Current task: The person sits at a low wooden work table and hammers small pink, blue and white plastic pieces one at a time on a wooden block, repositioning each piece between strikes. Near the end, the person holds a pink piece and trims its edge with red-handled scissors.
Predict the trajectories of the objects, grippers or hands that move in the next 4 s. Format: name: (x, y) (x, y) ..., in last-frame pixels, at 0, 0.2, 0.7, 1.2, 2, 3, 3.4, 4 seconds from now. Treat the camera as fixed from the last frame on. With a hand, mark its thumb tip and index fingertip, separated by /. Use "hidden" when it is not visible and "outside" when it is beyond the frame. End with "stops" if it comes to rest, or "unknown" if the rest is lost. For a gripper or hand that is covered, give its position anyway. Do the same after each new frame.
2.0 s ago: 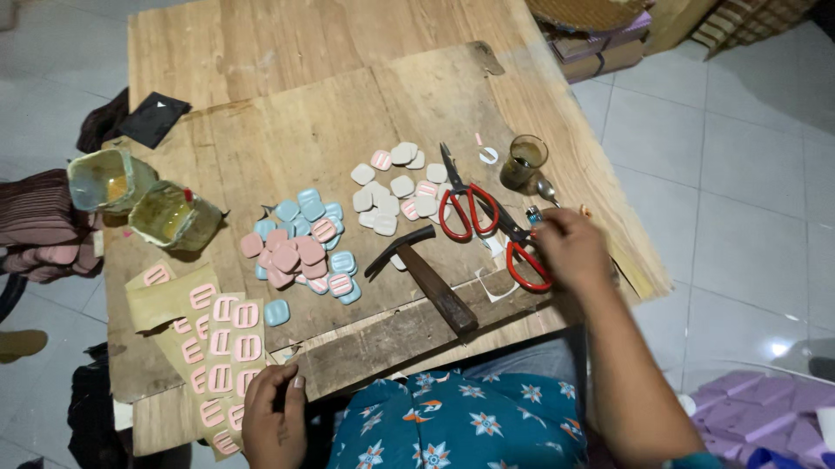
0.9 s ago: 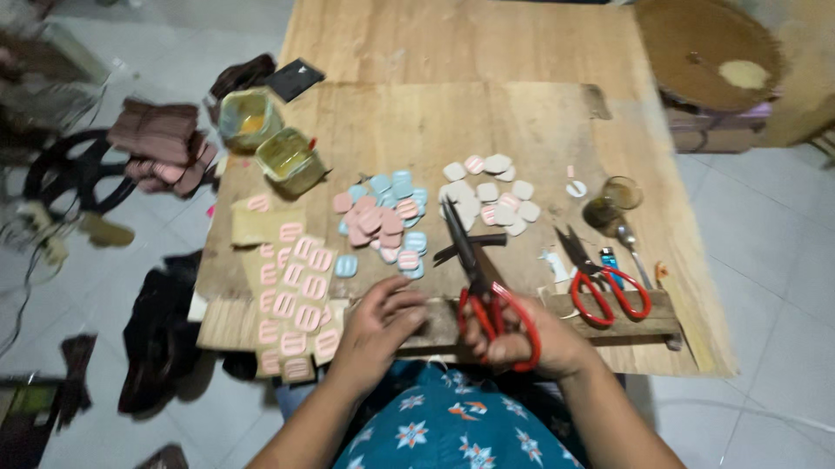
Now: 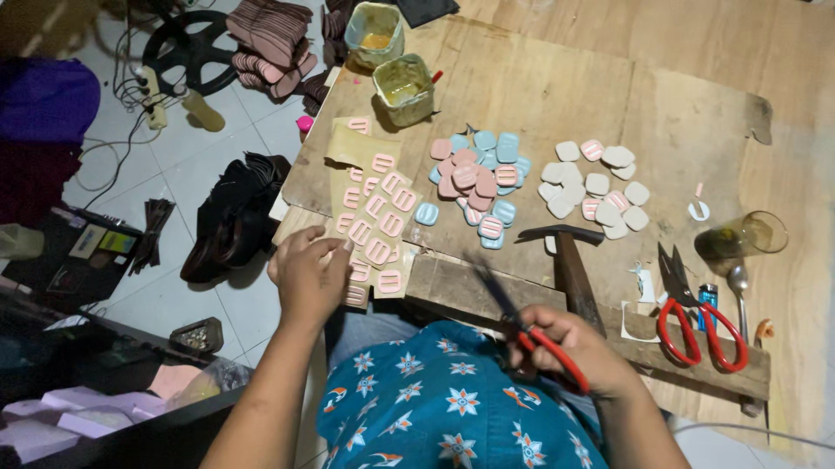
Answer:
red-handled scissors: (524, 332) (539, 309) (517, 318) (531, 328) (537, 361) (534, 362) stops
tan strip with pink plastic buckles: (391, 224) (391, 224) (398, 227) (434, 209) (527, 263) (521, 269) (520, 273) (508, 273)
left hand: (345, 246)/(336, 242) (371, 253)/(348, 225) (392, 266)/(374, 239) (412, 239)/(422, 208) (487, 300)/(514, 255) (484, 308)/(511, 260) (481, 311)/(509, 265) (473, 309)/(497, 261)
right hand: (535, 356)/(512, 332) (543, 340)/(519, 316) (516, 344)/(505, 324) (524, 356)/(521, 328) (527, 392)/(525, 355) (526, 391)/(522, 362) (525, 390)/(519, 360) (521, 395)/(527, 365)

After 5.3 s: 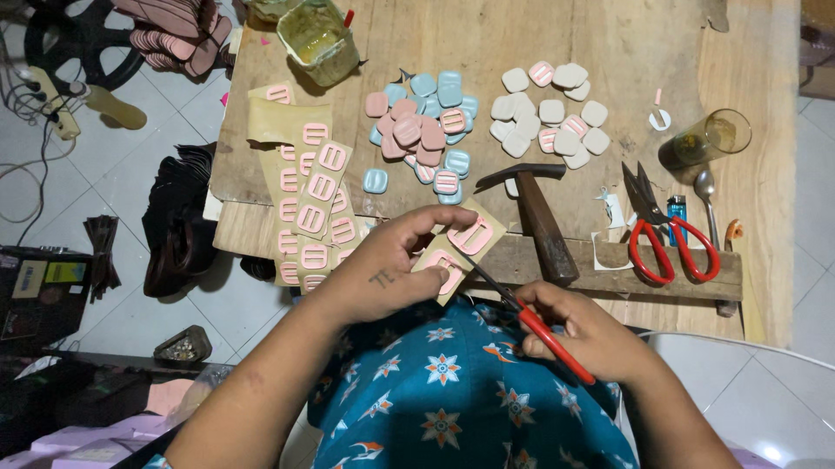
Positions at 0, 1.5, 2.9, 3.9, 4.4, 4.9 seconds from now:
red-handled scissors: (524, 313) (515, 301) (522, 292) stops
tan strip with pink plastic buckles: (459, 250) (419, 252) hidden hidden hidden hidden
single pink buckle on tan square backing: hidden hidden (481, 250) (461, 237) (481, 253) (479, 253)
left hand: (442, 276)/(469, 220) (403, 279)/(417, 231) (479, 247)/(474, 224) (468, 237)/(468, 213) (489, 253)/(483, 219) (484, 254)/(479, 216)
right hand: (521, 350)/(515, 306) (512, 333)/(512, 303) (513, 315)/(499, 297) (506, 320)/(506, 303) (507, 318)/(500, 297) (517, 319)/(501, 301)

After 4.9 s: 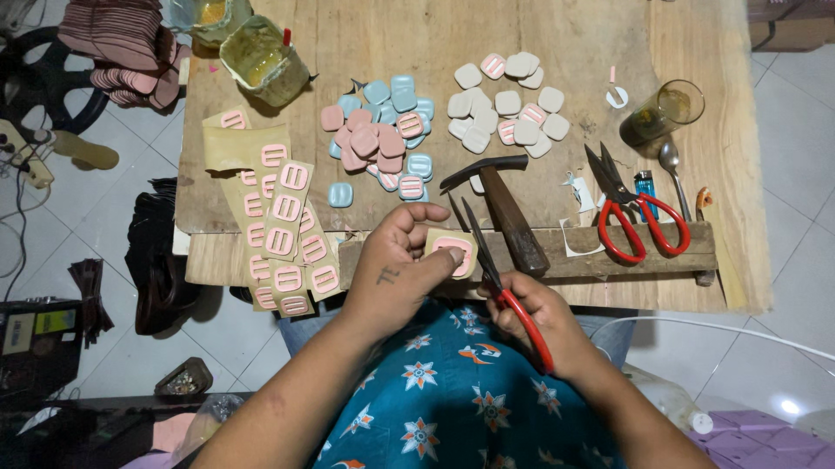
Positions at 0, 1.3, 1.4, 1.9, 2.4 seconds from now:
left hand: (456, 254)/(448, 217) (461, 267)/(464, 252) stops
right hand: (499, 315)/(485, 298) (493, 322)/(487, 303) (493, 322)/(488, 303) (506, 325)/(498, 308) (503, 322)/(486, 298)

